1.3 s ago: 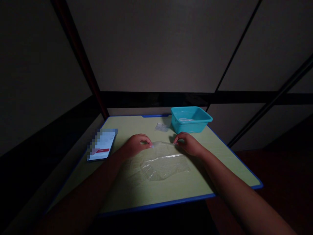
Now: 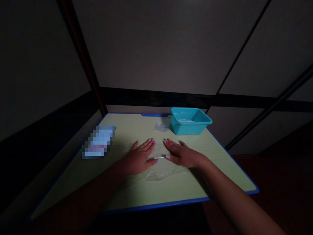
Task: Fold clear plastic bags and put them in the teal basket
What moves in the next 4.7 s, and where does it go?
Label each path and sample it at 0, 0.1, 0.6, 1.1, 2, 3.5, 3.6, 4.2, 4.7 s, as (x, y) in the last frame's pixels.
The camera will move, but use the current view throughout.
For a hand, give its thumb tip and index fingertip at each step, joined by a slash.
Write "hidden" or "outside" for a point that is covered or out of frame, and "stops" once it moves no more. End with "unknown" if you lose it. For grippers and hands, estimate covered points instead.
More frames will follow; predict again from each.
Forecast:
large clear plastic bag: (160, 160) (161, 160) (162, 161) (161, 161) (157, 159) (158, 153) (158, 151) (151, 152) (156, 153)
right hand: (167, 157)/(163, 141) (169, 156)/(166, 140) (168, 156)/(166, 139) (168, 156)/(166, 139) (174, 177)/(161, 148) (174, 188)/(158, 170) (174, 182)/(159, 166) (168, 162)/(160, 156) (166, 163)/(159, 158)

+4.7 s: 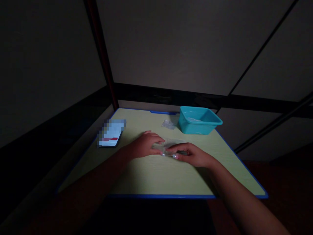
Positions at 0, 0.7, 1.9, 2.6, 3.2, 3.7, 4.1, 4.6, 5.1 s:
large clear plastic bag: (164, 148) (167, 146) (169, 154) (165, 154) stops
left hand: (163, 154)/(165, 144) (160, 146)/(158, 148) (160, 149)/(157, 151) (155, 147)/(153, 150) (156, 149)/(153, 150) (153, 148)/(151, 149) (155, 146)/(151, 149) (154, 148)/(149, 149) (152, 146)/(149, 148)
right hand: (174, 158)/(167, 153) (181, 149)/(182, 149) (184, 152)/(188, 152) (183, 155)/(188, 158) (183, 150)/(186, 153) (185, 151)/(187, 153) stops

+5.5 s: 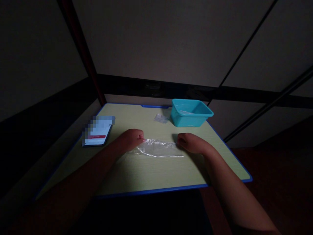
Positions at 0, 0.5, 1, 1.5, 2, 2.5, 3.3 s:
large clear plastic bag: (156, 148) (156, 148) (156, 147) (156, 148) (152, 148) (154, 146) (151, 138)
left hand: (144, 140)/(141, 142) (144, 140)/(141, 143) (144, 140)/(141, 143) (144, 141)/(141, 143) (145, 141)/(141, 143) (155, 136)/(151, 131) (172, 164)/(170, 145)
right hand: (179, 143)/(180, 145) (179, 142)/(180, 146) (179, 142)/(180, 146) (179, 141)/(180, 141) (160, 155)/(155, 138) (159, 154)/(154, 139) (162, 148)/(159, 133)

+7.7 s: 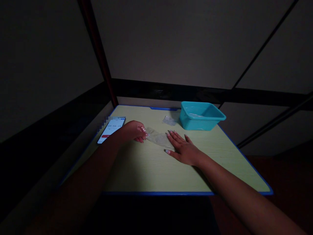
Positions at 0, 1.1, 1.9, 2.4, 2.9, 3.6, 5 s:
left hand: (148, 136)/(144, 135) (184, 166)/(182, 141) (152, 146)/(149, 149) (144, 145)/(150, 145) (135, 145)/(139, 149) (178, 157)/(178, 137) (163, 144)/(159, 132)

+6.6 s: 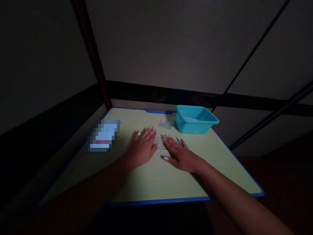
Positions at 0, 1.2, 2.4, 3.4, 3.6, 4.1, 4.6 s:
left hand: (157, 143)/(157, 131) (159, 146)/(158, 134) (132, 116)/(134, 125) (161, 152)/(160, 137) (159, 150)/(158, 136) (152, 145)/(146, 131) (155, 147)/(153, 131)
right hand: (165, 158)/(163, 139) (164, 147)/(163, 133) (196, 125)/(190, 129) (166, 149)/(162, 135) (166, 149)/(163, 136) (169, 147)/(168, 133) (170, 147)/(169, 134)

